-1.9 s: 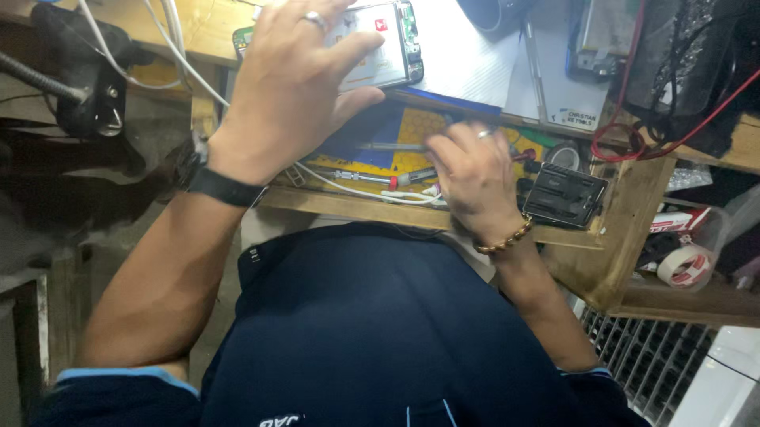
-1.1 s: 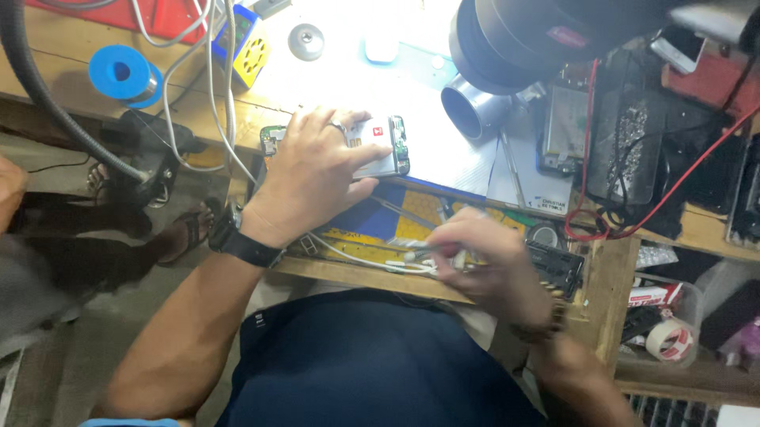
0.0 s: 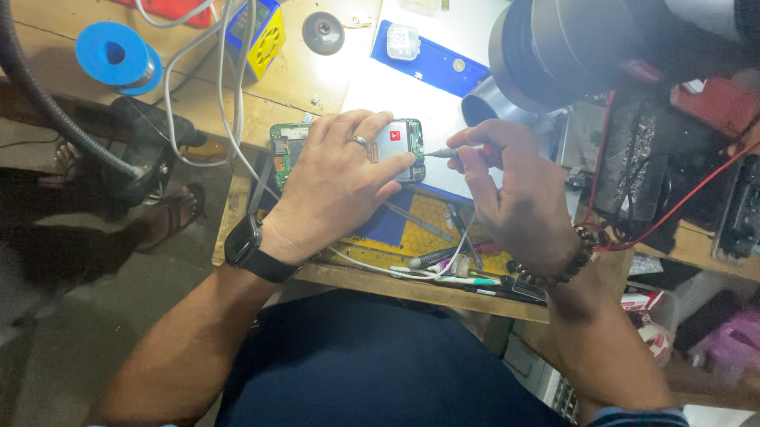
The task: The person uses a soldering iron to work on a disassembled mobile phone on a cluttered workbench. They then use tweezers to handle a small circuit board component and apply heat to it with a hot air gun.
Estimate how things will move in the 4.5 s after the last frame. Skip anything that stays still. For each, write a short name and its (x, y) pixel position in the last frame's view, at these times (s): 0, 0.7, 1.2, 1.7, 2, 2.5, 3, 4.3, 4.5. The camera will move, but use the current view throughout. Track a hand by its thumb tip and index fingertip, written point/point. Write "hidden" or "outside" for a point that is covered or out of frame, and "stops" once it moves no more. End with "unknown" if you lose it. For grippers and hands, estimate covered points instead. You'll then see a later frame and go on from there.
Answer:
opened smartphone with exposed battery: (348, 152) (347, 151) (347, 152) (349, 156) (353, 157) (368, 163) (376, 164) (378, 160) (382, 158)
silver precision screwdriver with red cap: (451, 152) (450, 153) (448, 150) (452, 148) (451, 148) (454, 150) (461, 151) (486, 168) (505, 191)
left hand: (393, 191)/(410, 156) (393, 189)/(410, 154) (395, 189)/(411, 157) (394, 192)/(408, 162) (397, 194)/(407, 165) (413, 196)/(423, 168) (428, 194)/(425, 177) (426, 174)/(424, 174) (439, 175)/(436, 174)
right hand: (463, 155)/(468, 135) (458, 155)/(465, 135) (436, 153)/(453, 135) (436, 162)/(442, 119) (444, 168)/(452, 113) (454, 167)/(466, 113) (467, 174)/(487, 115) (491, 183)/(538, 140) (518, 204)/(574, 171)

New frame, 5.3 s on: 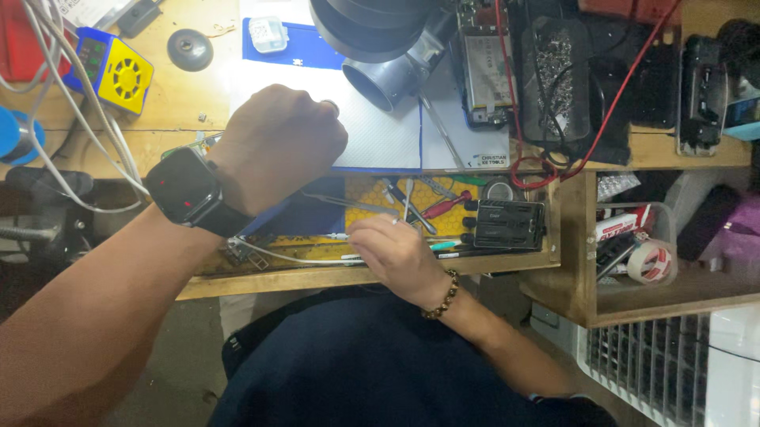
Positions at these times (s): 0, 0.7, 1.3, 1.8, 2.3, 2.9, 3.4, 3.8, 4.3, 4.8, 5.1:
opened smartphone with exposed battery: (243, 160) (249, 162) (255, 156) (260, 152) (299, 151) (306, 145) (307, 145) (274, 152) (220, 163) (209, 166) (211, 167)
left hand: (310, 145)/(306, 151) (316, 141)/(312, 141) (311, 143)/(311, 144) (327, 143)/(316, 143) (337, 146)/(335, 143) (340, 150)/(330, 138) (340, 146)/(329, 139) (294, 171)/(293, 170) (259, 164)/(270, 161) (273, 198)/(269, 156) (272, 202)/(270, 160)
right hand: (356, 246)/(354, 239) (499, 117)/(506, 101) (478, 84)/(485, 81) (476, 53)/(486, 55) (508, 89)/(521, 86) (525, 101)/(534, 100) (521, 112)/(533, 108) (365, 200)/(362, 186) (332, 182)/(327, 171) (293, 153)/(305, 147) (294, 151)/(306, 144)

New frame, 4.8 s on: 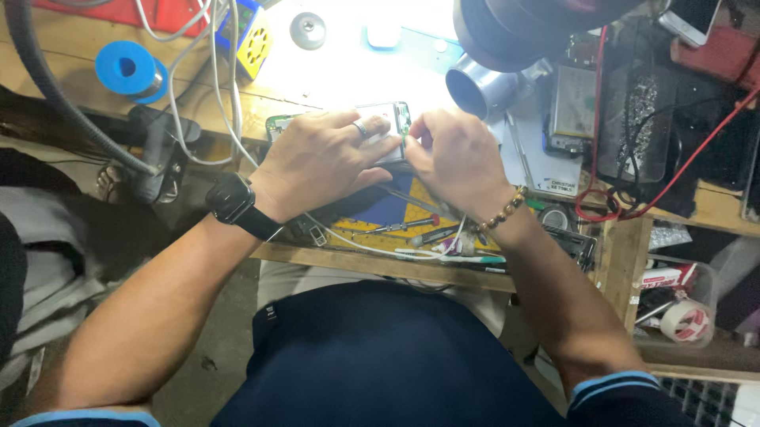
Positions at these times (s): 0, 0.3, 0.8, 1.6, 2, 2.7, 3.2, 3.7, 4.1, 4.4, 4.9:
silver precision screwdriver with red cap: (401, 225) (401, 225) (401, 225) (407, 227) (475, 150) (453, 146) (444, 137) (441, 124) stops
right hand: (407, 139)/(418, 136) (403, 138)/(414, 135) (408, 138)/(413, 134) (426, 233)/(431, 224) (478, 159)/(476, 145) (450, 153)/(448, 138) (437, 137)/(442, 128) (430, 129)/(440, 96) (431, 129)/(438, 102) (427, 129)/(436, 107) (423, 133)/(430, 91)

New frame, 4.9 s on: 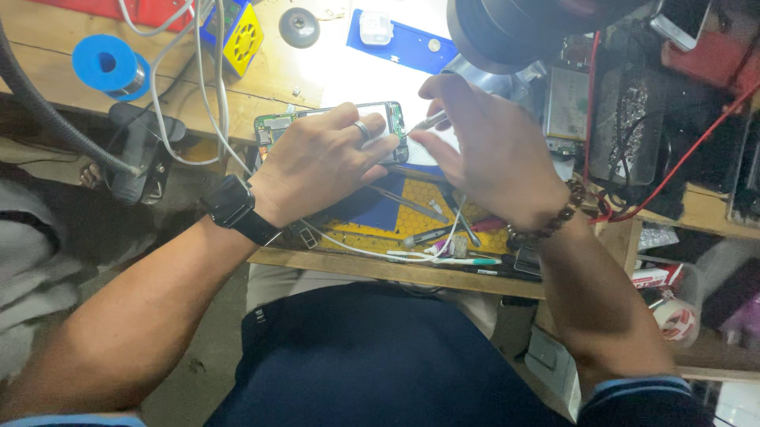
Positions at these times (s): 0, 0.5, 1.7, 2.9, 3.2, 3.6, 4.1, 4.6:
opened smartphone with exposed battery: (331, 138) (334, 139) (338, 143) (330, 141) (333, 141) (347, 127) (360, 113) (365, 112)
silver precision screwdriver with red cap: (430, 122) (428, 126) (445, 213) (407, 220) stops
left hand: (379, 172)/(391, 140) (381, 173)/(392, 142) (377, 145)/(366, 148) (325, 208)/(320, 200) (318, 218)/(323, 207) (321, 209)/(333, 188) (389, 181)/(405, 144) (422, 184)/(421, 140)
right hand: (417, 137)/(424, 93) (421, 138)/(423, 88) (446, 219)/(453, 213) (364, 180)/(368, 122) (362, 179)/(373, 111) (365, 177)/(405, 122) (394, 182)/(434, 125) (510, 174)/(512, 142)

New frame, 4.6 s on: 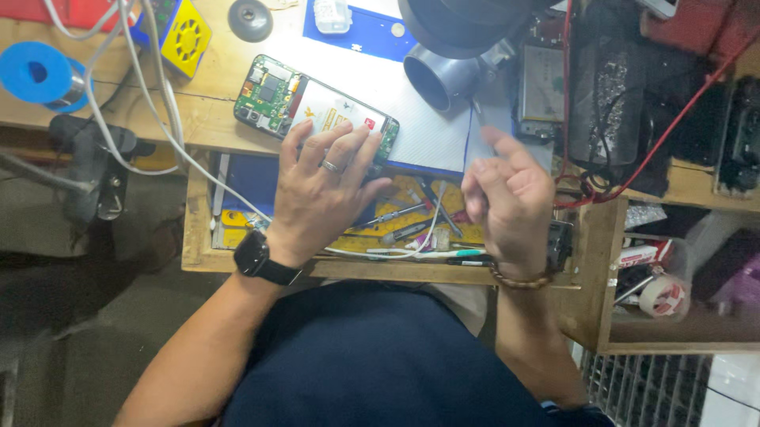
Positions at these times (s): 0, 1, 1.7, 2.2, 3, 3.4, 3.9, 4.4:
small green circuit board: (388, 139) (388, 139) (388, 139) (369, 145) (384, 148) (389, 146) (381, 147) (376, 148)
left hand: (387, 183)/(379, 137) (376, 176)/(366, 135) (372, 176)/(364, 137) (378, 172)/(367, 137) (380, 169)/(374, 161) (381, 169)/(381, 161) (373, 164)/(375, 158) (371, 168)/(372, 164)
right hand: (477, 167)/(479, 132) (420, 167)/(389, 154) (427, 172)/(393, 156) (410, 189)/(384, 159) (405, 169)/(394, 147) (404, 149)/(405, 141) (402, 140)/(396, 130) (391, 134)/(389, 143)

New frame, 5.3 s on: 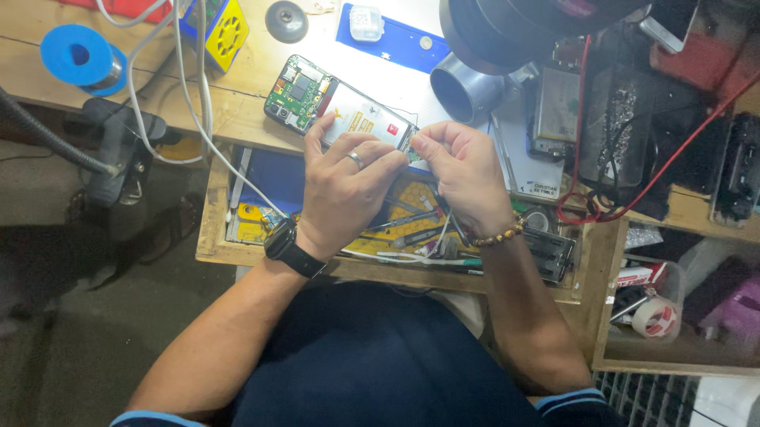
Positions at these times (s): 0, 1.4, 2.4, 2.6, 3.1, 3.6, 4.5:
opened smartphone with exposed battery: (341, 113) (337, 123) (332, 229) (333, 223) (347, 209) (353, 205) (353, 205)
small green circuit board: (412, 152) (271, 132) (274, 123) (327, 132) (398, 102) (397, 97) (397, 94)
left hand: (394, 164)/(401, 161) (256, 149)/(255, 146) (259, 145)/(261, 131) (307, 148)/(306, 132) (384, 104)/(387, 92) (385, 112)/(382, 96) (382, 104)/(382, 90)
right hand: (418, 138)/(413, 145) (340, 178)/(360, 107) (349, 271)/(355, 200) (340, 258)/(353, 196) (353, 241)/(374, 189) (454, 154)/(470, 143) (405, 123)/(410, 97)

